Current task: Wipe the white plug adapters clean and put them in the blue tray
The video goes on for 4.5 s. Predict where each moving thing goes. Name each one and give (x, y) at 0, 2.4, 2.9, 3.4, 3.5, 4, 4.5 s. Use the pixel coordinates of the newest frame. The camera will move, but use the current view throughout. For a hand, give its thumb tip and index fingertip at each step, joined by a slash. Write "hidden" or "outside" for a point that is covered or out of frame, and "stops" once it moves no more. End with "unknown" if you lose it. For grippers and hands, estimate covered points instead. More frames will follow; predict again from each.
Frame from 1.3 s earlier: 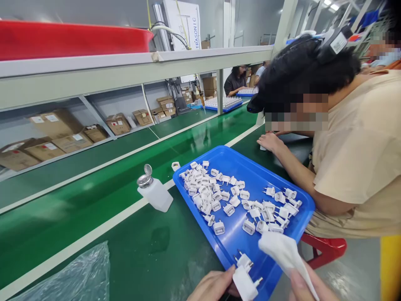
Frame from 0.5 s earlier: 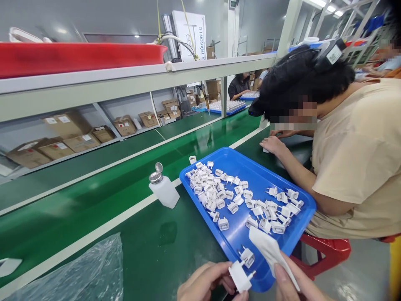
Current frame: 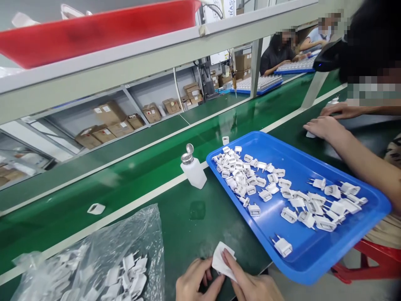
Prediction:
white wiping cloth: (223, 259) outside (258, 290) (254, 270) (253, 251) (229, 269) outside
translucent pump bottle with metal cap: (194, 172) (194, 172) (194, 172) (193, 172) (193, 171) (197, 189) (182, 200)
left hand: (221, 272)/(217, 263) outside (281, 283)/(269, 229) (194, 175)/(186, 170) (196, 173)/(192, 170) (178, 205)/(189, 186) (152, 216)/(184, 195)
right hand: (239, 275)/(226, 252) outside unknown

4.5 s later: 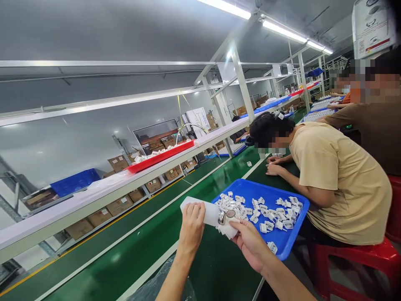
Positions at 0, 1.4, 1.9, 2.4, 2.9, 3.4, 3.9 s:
white wiping cloth: (228, 229) hidden hidden hidden (233, 264) (227, 262) (244, 262)
white plug adapter: hidden hidden hidden hidden hidden (210, 299) outside
left hand: (196, 217)/(207, 204) (211, 214)/(202, 212) (209, 223)/(199, 213) outside outside (209, 296)/(208, 295) outside/(218, 287)

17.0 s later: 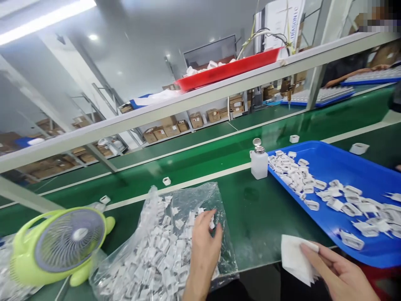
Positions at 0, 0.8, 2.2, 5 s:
white wiping cloth: (298, 258) (291, 244) (284, 253) (332, 222)
translucent pump bottle with metal cap: (259, 164) (259, 164) (259, 164) (256, 156)
left hand: (216, 223)/(217, 212) (272, 230)/(286, 231) (287, 263)/(293, 245) (262, 154)/(255, 150)
right hand: (301, 250)/(294, 241) (295, 255)/(288, 238) (291, 259)/(288, 257) (337, 218)/(324, 213)

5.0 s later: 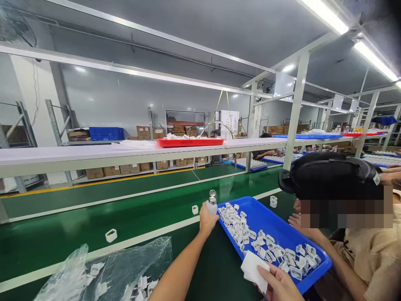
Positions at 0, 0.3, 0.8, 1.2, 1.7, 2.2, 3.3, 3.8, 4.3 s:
white wiping cloth: (254, 269) (242, 247) (229, 234) (230, 234) (230, 233) (234, 232) outside outside outside
left hand: (216, 208)/(212, 203) (213, 213)/(215, 203) (204, 220)/(219, 204) (206, 217)/(221, 202) (207, 216)/(222, 202) (210, 223)/(222, 208) (191, 242)/(192, 235) outside outside
right hand: (255, 263)/(252, 262) (244, 239)/(241, 242) (233, 222)/(229, 223) (235, 222)/(231, 222) (235, 220)/(231, 220) (238, 221)/(233, 222) (245, 298)/outside unknown

